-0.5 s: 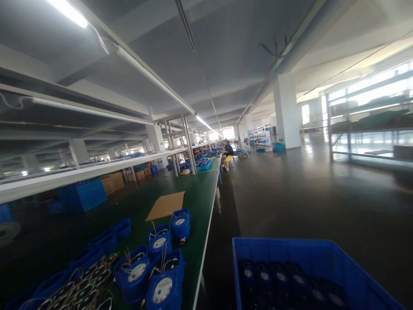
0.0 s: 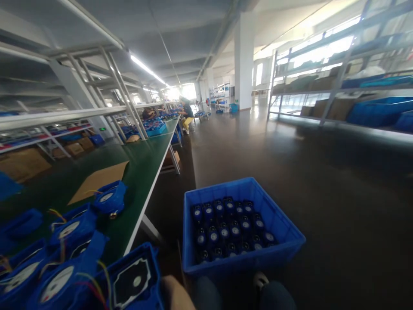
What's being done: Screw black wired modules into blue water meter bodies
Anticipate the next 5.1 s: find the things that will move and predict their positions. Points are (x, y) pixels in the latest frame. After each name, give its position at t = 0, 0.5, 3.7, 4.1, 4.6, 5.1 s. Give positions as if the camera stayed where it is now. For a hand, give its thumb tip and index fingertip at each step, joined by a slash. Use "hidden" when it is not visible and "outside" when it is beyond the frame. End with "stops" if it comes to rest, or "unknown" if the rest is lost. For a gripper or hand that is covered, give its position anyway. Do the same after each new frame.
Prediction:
blue water meter: hidden (225, 224) (234, 202) stops
blue water meter: hidden (248, 216) (243, 201) stops
blue water meter: (19, 274) hidden (16, 275) (1, 309) outside (189, 220)
blue water meter: (65, 277) hidden (64, 273) (59, 295) (109, 295) (219, 216)

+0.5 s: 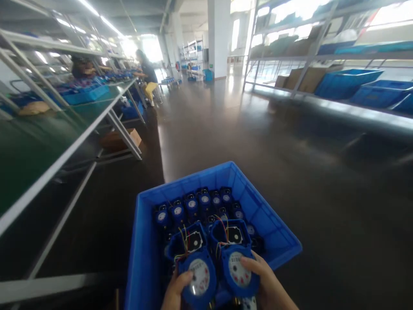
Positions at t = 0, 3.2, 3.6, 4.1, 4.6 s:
blue water meter: (194, 270) (211, 199) stops
blue water meter: (237, 262) (222, 197) stops

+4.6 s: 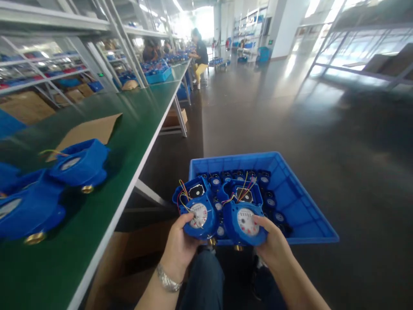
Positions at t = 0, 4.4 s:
blue water meter: (23, 207) (175, 166)
blue water meter: (81, 165) (222, 172)
left hand: (194, 214)/(197, 209) (175, 173)/(179, 163)
right hand: (251, 217)/(242, 212) (227, 177)/(223, 168)

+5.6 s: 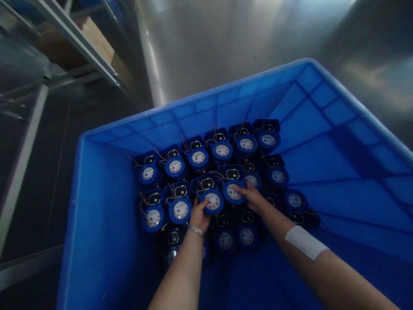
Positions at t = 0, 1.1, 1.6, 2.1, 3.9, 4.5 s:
left hand: (208, 199)/(203, 192) outside unknown
right hand: (234, 187)/(236, 179) outside/(362, 290) unknown

